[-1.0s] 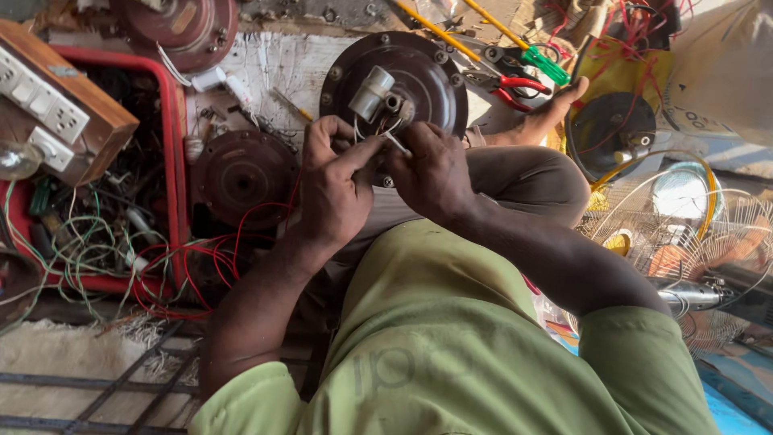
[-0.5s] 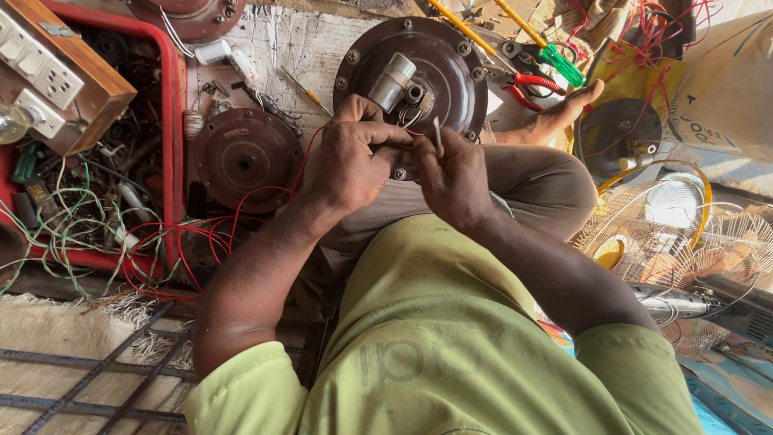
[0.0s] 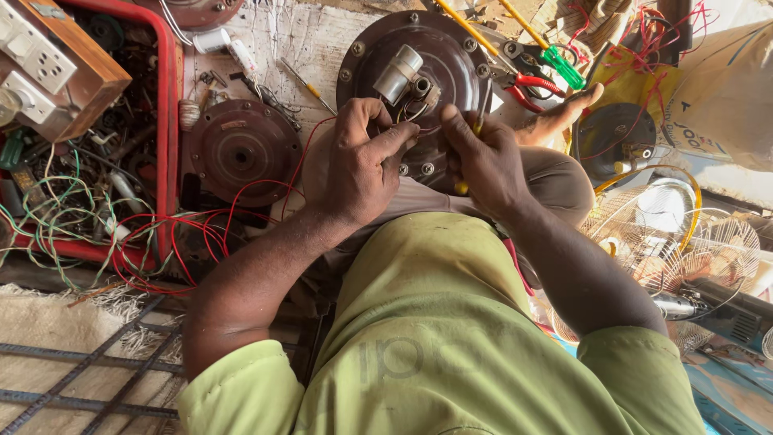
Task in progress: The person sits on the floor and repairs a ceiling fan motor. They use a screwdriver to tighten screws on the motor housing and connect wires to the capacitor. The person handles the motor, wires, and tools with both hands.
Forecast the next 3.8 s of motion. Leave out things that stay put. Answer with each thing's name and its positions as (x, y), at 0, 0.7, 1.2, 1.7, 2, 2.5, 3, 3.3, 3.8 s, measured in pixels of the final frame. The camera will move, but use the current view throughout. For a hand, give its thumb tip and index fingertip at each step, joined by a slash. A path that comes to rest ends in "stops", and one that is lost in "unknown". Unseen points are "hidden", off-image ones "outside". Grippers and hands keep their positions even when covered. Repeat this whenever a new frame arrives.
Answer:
yellow-handled screwdriver: (476, 127) (446, 128) (445, 150) (461, 142) (488, 129) (507, 137) (500, 158) (496, 160) (466, 139)
thin red and white motor wires: (411, 120) (410, 107) (411, 116) (412, 118) (416, 118) (409, 112) (403, 104) stops
left hand: (400, 145)/(412, 126) (415, 137)/(419, 115) (403, 136)/(402, 126) (419, 148)/(418, 129) (418, 152)/(416, 137) (411, 131)/(414, 116) (405, 118)/(404, 109) (404, 118)/(401, 111) (410, 123)/(405, 115)
right hand: (443, 113)/(439, 141) (417, 114)/(431, 116) (414, 145)/(426, 123) (424, 134)/(434, 140) (454, 134)/(455, 129) (481, 159)/(488, 122) (493, 165)/(492, 143) (490, 167)/(487, 146) (476, 156)/(479, 140)

